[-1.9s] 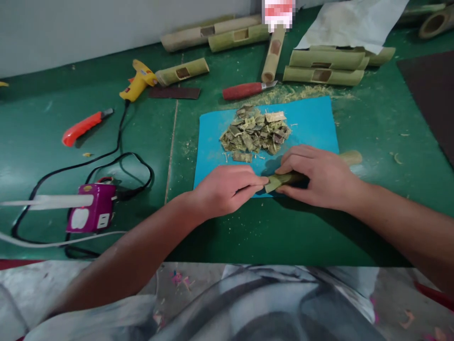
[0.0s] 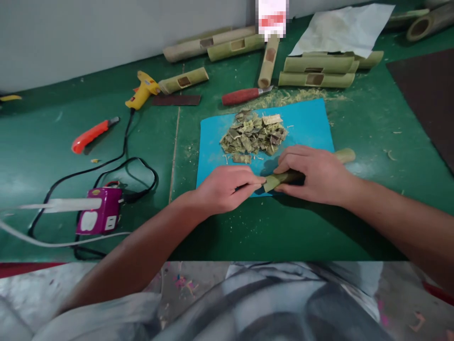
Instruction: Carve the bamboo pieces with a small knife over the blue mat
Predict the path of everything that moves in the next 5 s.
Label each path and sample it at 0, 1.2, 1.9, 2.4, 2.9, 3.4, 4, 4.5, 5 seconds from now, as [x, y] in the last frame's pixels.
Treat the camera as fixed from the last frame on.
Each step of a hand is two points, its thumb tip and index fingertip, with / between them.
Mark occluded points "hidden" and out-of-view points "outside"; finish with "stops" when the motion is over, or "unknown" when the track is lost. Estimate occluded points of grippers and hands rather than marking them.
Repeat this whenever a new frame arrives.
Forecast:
long green bamboo tube: [309, 170] [309, 169] [307, 168] [307, 169] [304, 159] stops
small folded sandpaper piece: [261, 184] [260, 185] [258, 174] [256, 167] [261, 166] [264, 174] [264, 184] [257, 172] [266, 184]
left hand: [240, 183]/[247, 185] [237, 185]/[245, 185] [233, 180]/[241, 178] [233, 168]/[238, 168] [239, 171]/[242, 169] [247, 184]/[245, 182] [250, 187]/[241, 187] [241, 176]/[235, 183] [246, 186]/[242, 192]
right hand: [258, 187]/[260, 179] [259, 188]/[260, 179] [260, 188]/[258, 177] [258, 185]/[256, 177] [258, 176]/[249, 166] [255, 183]/[244, 173] [253, 191]/[237, 192] [254, 193]/[229, 167] [252, 187]/[250, 187]

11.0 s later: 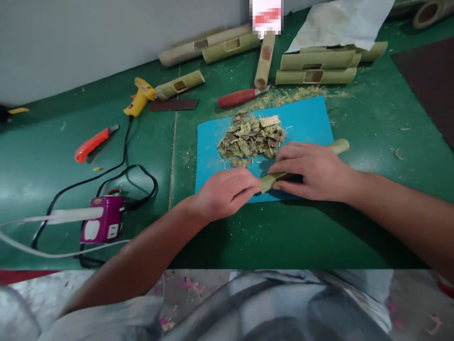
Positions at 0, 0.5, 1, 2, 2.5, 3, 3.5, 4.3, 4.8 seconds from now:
small folded sandpaper piece: hidden hidden hidden hidden hidden [256, 187] [251, 178] [256, 185] [254, 186]
left hand: [237, 185]/[239, 188] [239, 187]/[241, 190] [238, 184]/[239, 188] [238, 184]/[239, 188] [241, 188]/[241, 193] [235, 184]/[241, 188] [234, 181]/[239, 171] [237, 186]/[242, 188] [237, 189]/[234, 188]
right hand: [254, 184]/[250, 178] [254, 185]/[251, 179] [254, 184]/[250, 179] [254, 185]/[251, 179] [253, 184]/[251, 180] [254, 186]/[249, 176] [256, 190]/[251, 184] [255, 191]/[256, 187] [254, 192]/[255, 187]

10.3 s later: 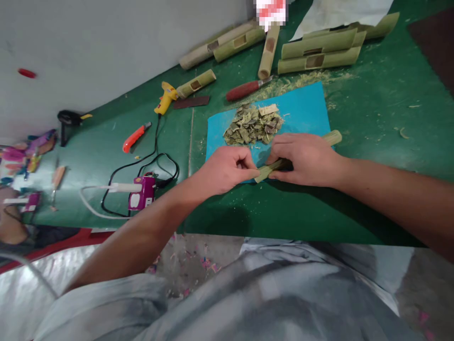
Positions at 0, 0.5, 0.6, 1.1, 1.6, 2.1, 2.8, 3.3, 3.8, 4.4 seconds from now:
left hand: [241, 173]/[234, 176] [243, 172]/[236, 175] [243, 172]/[236, 174] [240, 173]/[233, 176] [244, 172]/[236, 174] [239, 174]/[233, 172] [235, 178]/[238, 175] [236, 181]/[239, 177] [232, 180]/[237, 176] [233, 184]/[238, 177]

